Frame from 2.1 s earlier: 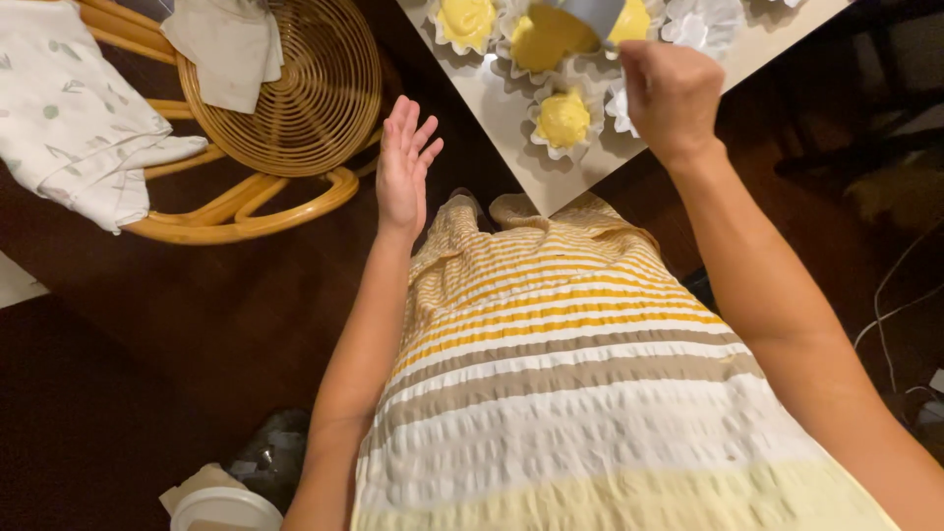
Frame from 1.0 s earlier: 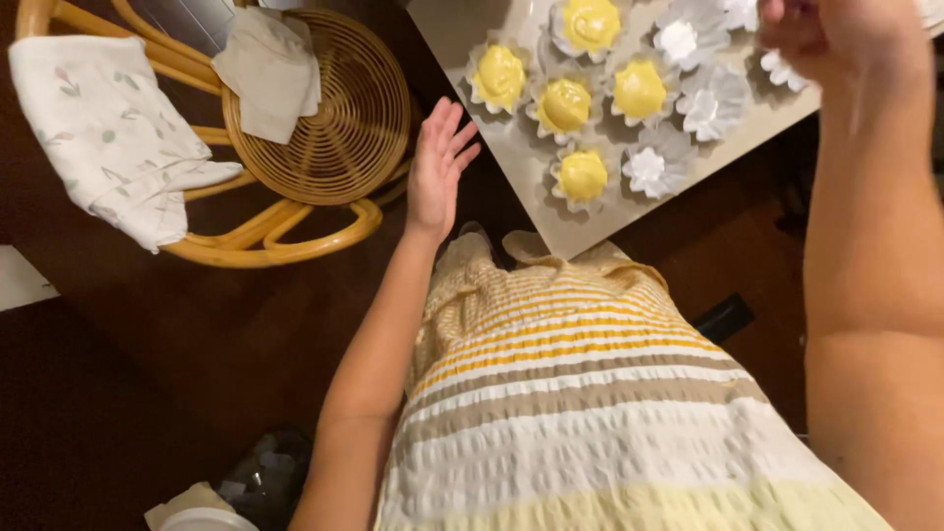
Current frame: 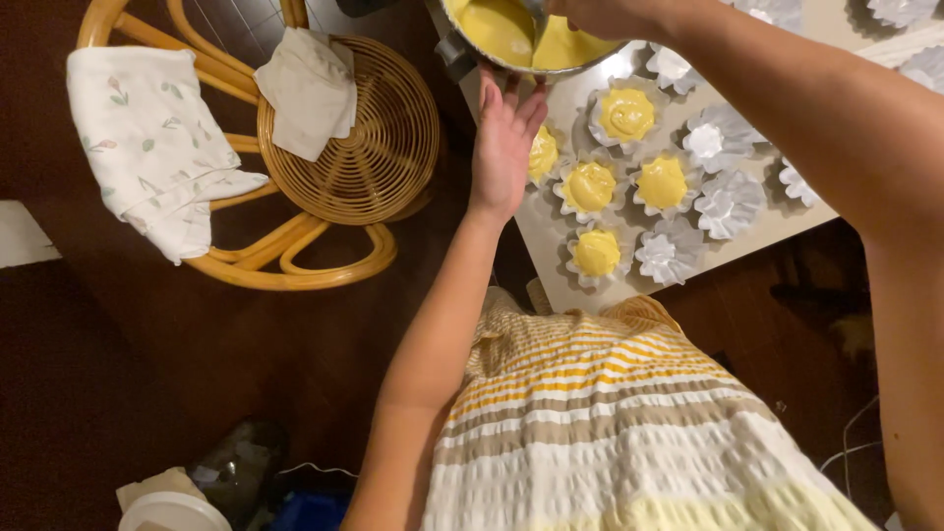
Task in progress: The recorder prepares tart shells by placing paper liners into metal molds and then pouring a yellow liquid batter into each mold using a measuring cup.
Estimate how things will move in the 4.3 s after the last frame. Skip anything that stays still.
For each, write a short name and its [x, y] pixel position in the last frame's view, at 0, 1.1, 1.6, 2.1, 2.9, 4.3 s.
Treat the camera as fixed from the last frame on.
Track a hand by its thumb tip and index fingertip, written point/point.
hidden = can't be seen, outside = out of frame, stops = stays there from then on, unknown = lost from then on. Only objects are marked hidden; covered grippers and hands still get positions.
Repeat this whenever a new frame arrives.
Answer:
gray measuring cup: [528, 21] [533, 18] [505, 39] [569, 112] [645, 199] [699, 153]
left hand: [486, 94]/[487, 61] [487, 99]/[492, 72] [481, 155]/[490, 128] [450, 227]/[468, 201] [509, 251]/[525, 233] [549, 254]/[570, 255]
right hand: [551, 5]/[563, 10] outside/[618, 33] [585, 29]/[598, 49] [868, 158]/[879, 212] [673, 247]/[677, 246] [723, 202]/[729, 202]

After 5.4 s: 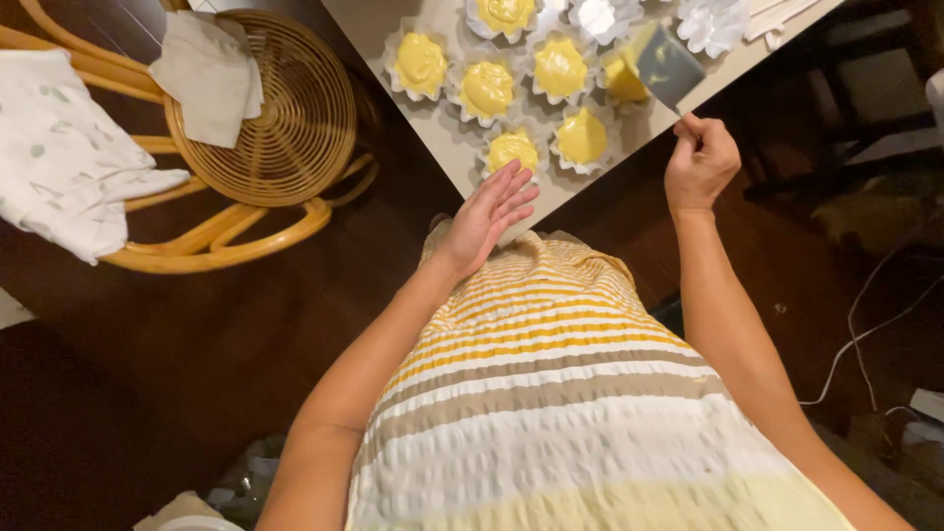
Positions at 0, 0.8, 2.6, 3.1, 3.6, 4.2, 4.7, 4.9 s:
gray measuring cup: [664, 66] [714, 62] outside outside outside outside outside outside
left hand: [500, 178]/[518, 166] [483, 174]/[500, 161] [327, 67]/[325, 26] [332, 63]/[322, 26] [335, 65]/[331, 30] [338, 99]/[345, 60] [338, 132]/[347, 95] [349, 131]/[359, 93]
right hand: [687, 124]/[684, 125] [725, 125]/[721, 125] outside outside outside outside unknown

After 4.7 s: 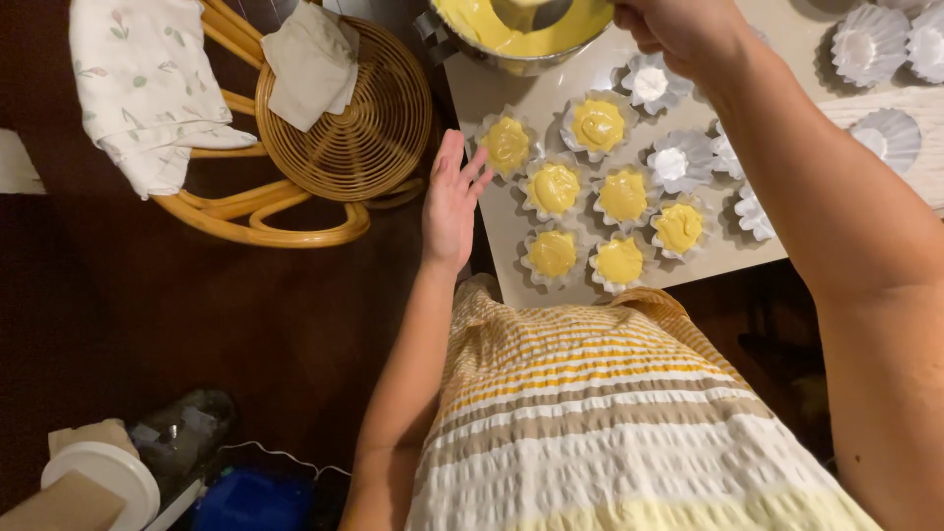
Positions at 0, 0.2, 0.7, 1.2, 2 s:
gray measuring cup: [524, 25] [545, 26] [630, 71] [697, 61] [700, 69]
left hand: [442, 162]/[453, 131] [451, 165]/[464, 133] [461, 172]/[474, 142] [493, 196]/[503, 168] [496, 197]/[505, 169]

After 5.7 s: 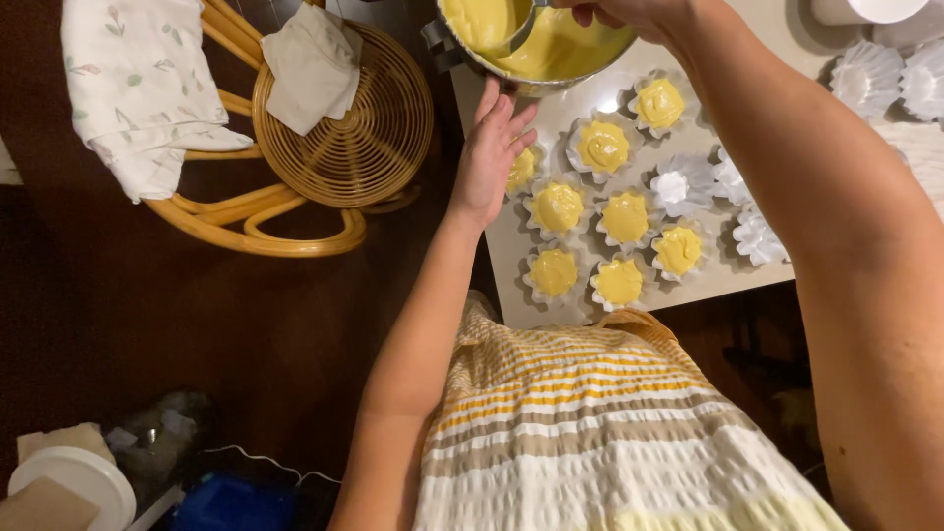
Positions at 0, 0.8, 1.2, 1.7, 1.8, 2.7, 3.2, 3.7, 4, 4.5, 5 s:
gray measuring cup: hidden [521, 21] [502, 28] [745, 122] [750, 136] [755, 171] [747, 170] [755, 173] [756, 171] [754, 166] hidden
left hand: [500, 103]/[494, 77] [483, 151]/[486, 125] [498, 171]/[499, 142] [477, 213]/[484, 183] [484, 214]/[491, 185] [518, 214]/[523, 187] [520, 215]/[527, 188] [521, 215]/[527, 188] [519, 216]/[525, 190] [522, 217]/[528, 189] [512, 223]/[516, 196]

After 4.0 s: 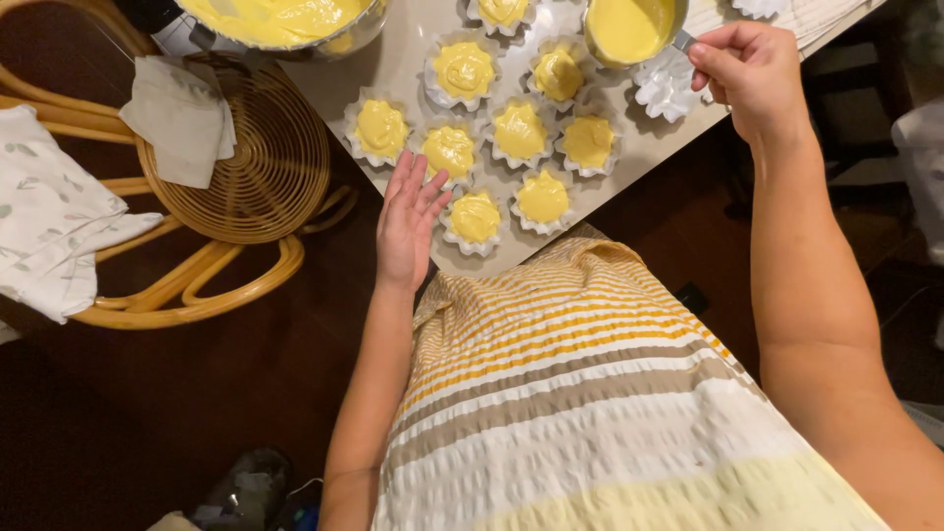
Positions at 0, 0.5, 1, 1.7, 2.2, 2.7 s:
gray measuring cup: [633, 30] [633, 23] hidden hidden outside outside

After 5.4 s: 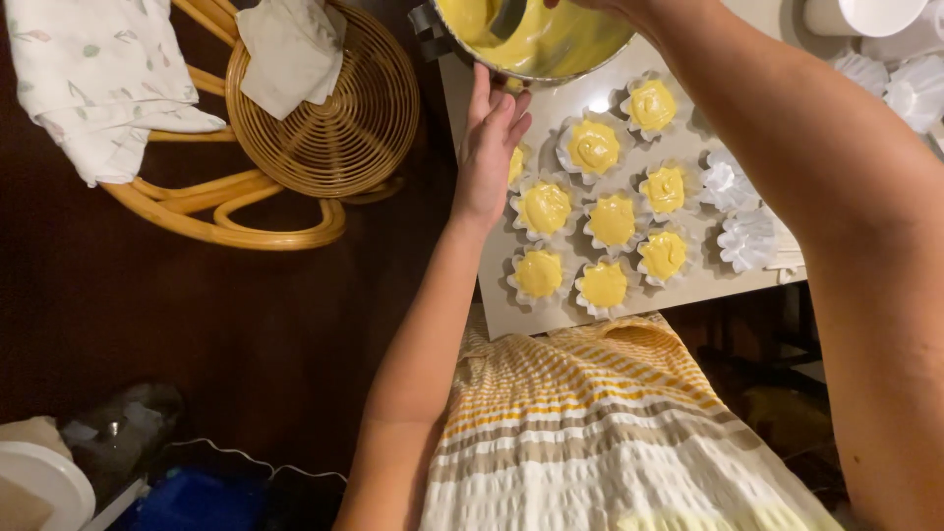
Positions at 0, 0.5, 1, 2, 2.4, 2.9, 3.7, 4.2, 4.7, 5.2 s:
gray measuring cup: hidden hidden [798, 151] [774, 171] [776, 173] [778, 172] [813, 176] [844, 184] [784, 182] [787, 181]
left hand: [504, 102]/[483, 64] [536, 125]/[516, 86] [513, 223]/[518, 185] [530, 240]/[528, 203] [533, 242]/[531, 202] [535, 241]/[532, 201] stops

